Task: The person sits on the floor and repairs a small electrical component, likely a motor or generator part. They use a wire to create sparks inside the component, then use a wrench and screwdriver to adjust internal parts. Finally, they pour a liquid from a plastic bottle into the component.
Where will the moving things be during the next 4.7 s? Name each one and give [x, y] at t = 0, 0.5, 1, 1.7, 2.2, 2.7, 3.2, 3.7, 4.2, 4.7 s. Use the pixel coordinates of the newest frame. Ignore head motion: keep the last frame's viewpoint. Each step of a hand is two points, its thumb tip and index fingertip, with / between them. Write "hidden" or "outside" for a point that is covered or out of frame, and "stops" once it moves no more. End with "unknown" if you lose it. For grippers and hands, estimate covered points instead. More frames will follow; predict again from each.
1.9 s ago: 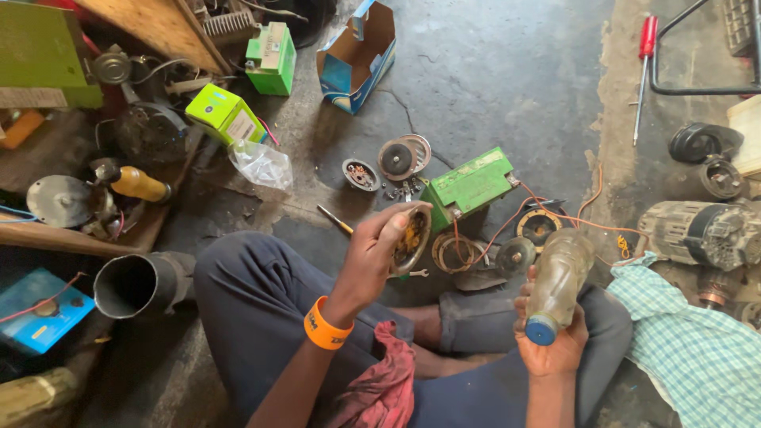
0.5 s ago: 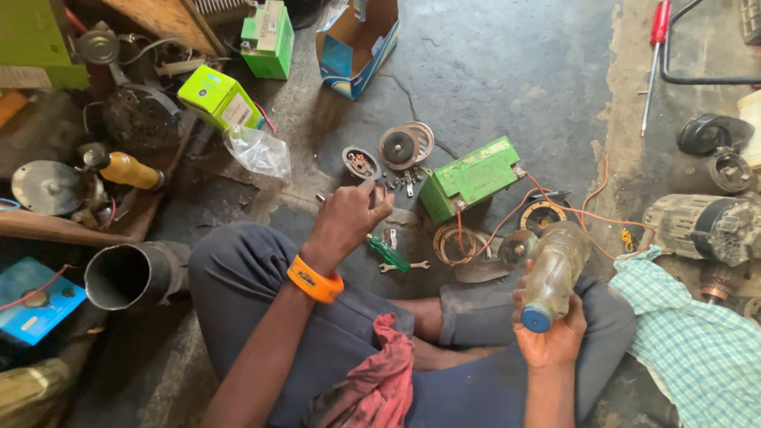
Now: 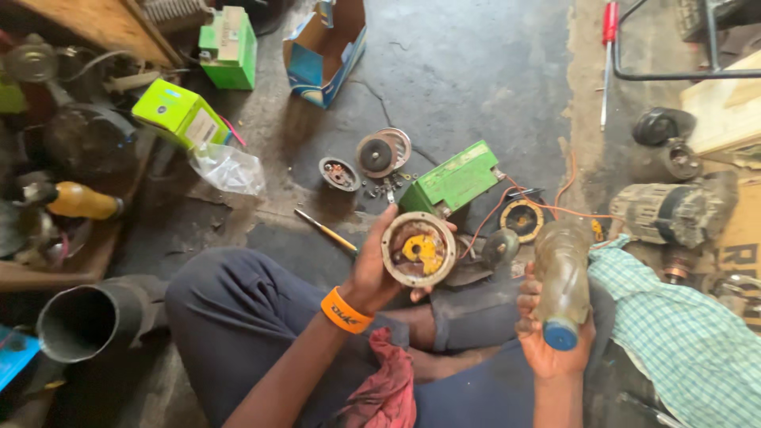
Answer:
round metal horn housing with yellow insert: [419, 250] [442, 290] [445, 277] [449, 277] [454, 272] [455, 273] [436, 251] [404, 248] [423, 256] [427, 260]
clear plastic bottle with blue cap: [562, 276] [697, 281] [672, 262] [645, 285] [599, 280] [587, 286] [603, 272] [649, 278] [615, 257] [613, 249]
left hand: [391, 201]/[455, 228] [420, 223]/[487, 287] [431, 217]/[491, 269] [437, 229]/[491, 271] [440, 230]/[479, 273] [441, 230]/[480, 271] [441, 230]/[457, 237] [377, 200]/[433, 228] [403, 211]/[442, 246] [409, 213]/[447, 253]
right hand: [590, 301]/[531, 266] [683, 323]/[679, 285] [675, 301]/[669, 266] [636, 305]/[707, 265] [540, 301]/[671, 276] [543, 300]/[660, 266] [616, 299]/[599, 273] [662, 317]/[656, 279] [584, 284]/[684, 253] [579, 274]/[660, 241]

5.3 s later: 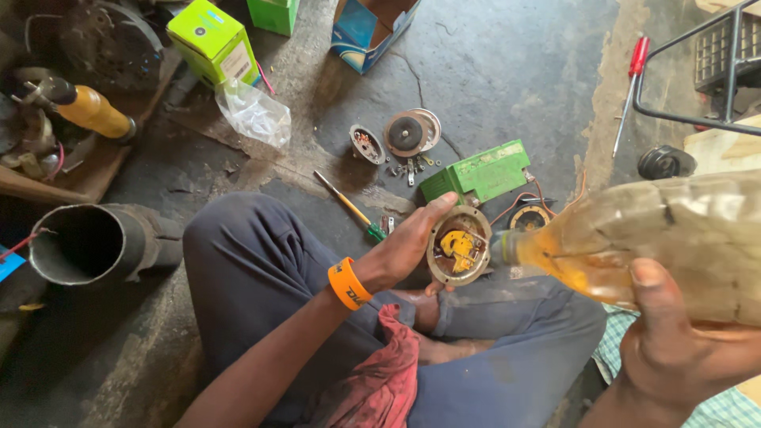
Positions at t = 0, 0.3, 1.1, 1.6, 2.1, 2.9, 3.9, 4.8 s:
round metal horn housing with yellow insert: [459, 246] [459, 250] [450, 226] [447, 233] [438, 250] [380, 215] [355, 103] [396, 193]
clear plastic bottle with blue cap: [660, 247] [666, 232] [563, 260] [550, 255] [544, 254] [545, 258] [538, 255] [533, 260]
left hand: [449, 196]/[480, 238] [448, 199]/[481, 238] [456, 181]/[474, 215] [440, 178]/[481, 220] [393, 223]/[450, 231] [329, 203]/[377, 188] [296, 52]/[361, 74] [421, 198]/[393, 189]
right hand: [635, 276]/[718, 247] [629, 261]/[718, 232] [572, 278]/[560, 256] [570, 279]/[524, 243] [564, 280]/[519, 245] [562, 277]/[523, 249] [552, 273]/[529, 249] [547, 275]/[525, 253]

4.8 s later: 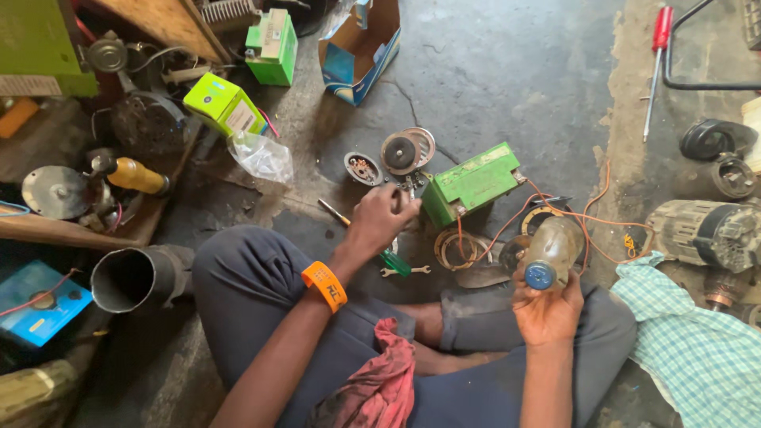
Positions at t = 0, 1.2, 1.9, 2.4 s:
round metal horn housing with yellow insert: [397, 202] [404, 194] [402, 183] [397, 191]
left hand: [419, 203]/[397, 198] [423, 194]/[409, 199] [421, 197]/[400, 163] [413, 199]/[398, 193]

